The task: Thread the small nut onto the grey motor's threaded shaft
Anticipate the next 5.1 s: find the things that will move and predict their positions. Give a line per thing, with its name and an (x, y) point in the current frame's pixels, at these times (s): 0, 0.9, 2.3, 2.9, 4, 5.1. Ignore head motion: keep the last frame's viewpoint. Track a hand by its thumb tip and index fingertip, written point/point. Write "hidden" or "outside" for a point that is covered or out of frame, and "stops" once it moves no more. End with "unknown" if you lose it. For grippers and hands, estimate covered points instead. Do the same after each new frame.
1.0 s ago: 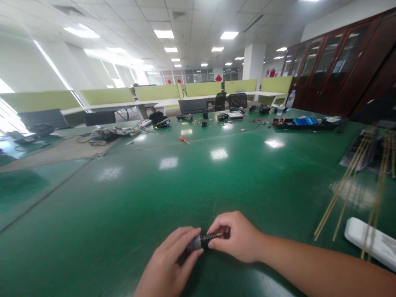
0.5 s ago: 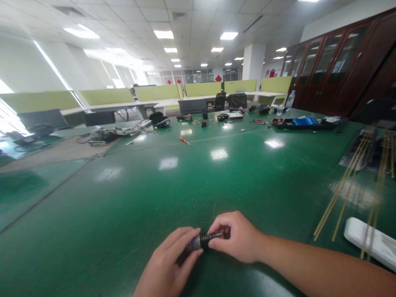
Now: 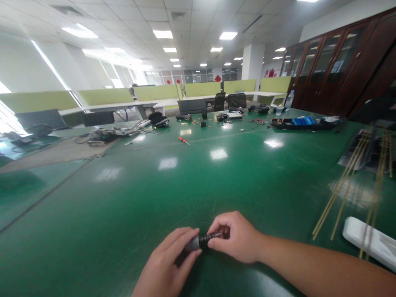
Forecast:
left hand: (196, 249)/(202, 235) (194, 251)/(199, 236) (194, 249)/(200, 233) (193, 248)/(198, 232) (191, 249)/(196, 232) (189, 247)/(194, 231)

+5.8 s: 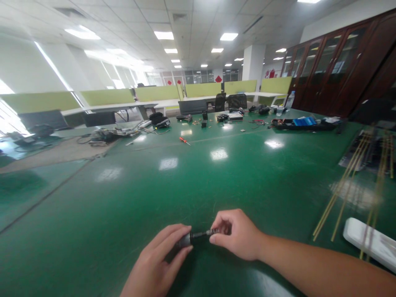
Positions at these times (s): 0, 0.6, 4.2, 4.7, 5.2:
grey motor with threaded shaft: (186, 240) (185, 239) hidden hidden (177, 241)
right hand: (210, 242)/(213, 237) (210, 241)/(214, 236) outside/(198, 287) outside/(199, 287) (216, 237)/(206, 224)

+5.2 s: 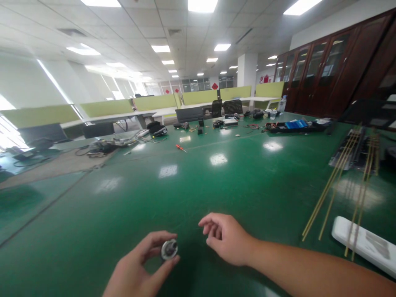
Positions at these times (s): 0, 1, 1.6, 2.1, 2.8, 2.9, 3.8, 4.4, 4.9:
grey motor with threaded shaft: (170, 249) (187, 255) (189, 257) (188, 258) (188, 260) (189, 260) (187, 259) stops
left hand: (175, 259)/(171, 243) (189, 259)/(189, 248) (193, 263)/(193, 250) (191, 264)/(193, 250) (190, 266)/(192, 253) (190, 265)/(191, 254) (188, 265)/(191, 252) stops
right hand: (209, 244)/(199, 231) (202, 264)/(197, 249) (200, 262)/(197, 253) (200, 262)/(198, 255) (201, 262)/(200, 257) (201, 263)/(200, 258) (201, 265)/(201, 257) (201, 263)/(202, 257) (201, 261)/(202, 256)

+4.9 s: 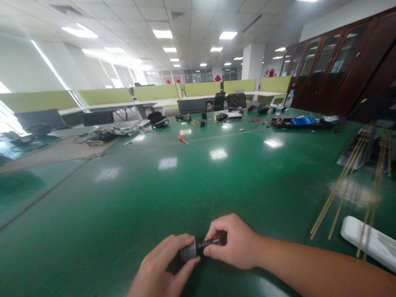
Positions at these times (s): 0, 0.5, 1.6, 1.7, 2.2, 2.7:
grey motor with threaded shaft: (191, 251) (189, 250) (186, 248) (186, 249) (185, 248) (183, 247)
left hand: (193, 258)/(194, 244) (191, 257)/(192, 243) (190, 255)/(189, 240) stops
right hand: (206, 254)/(207, 250) (206, 252)/(208, 248) (207, 250)/(208, 245) (207, 250)/(209, 245) (207, 248)/(209, 243) (207, 246)/(208, 242)

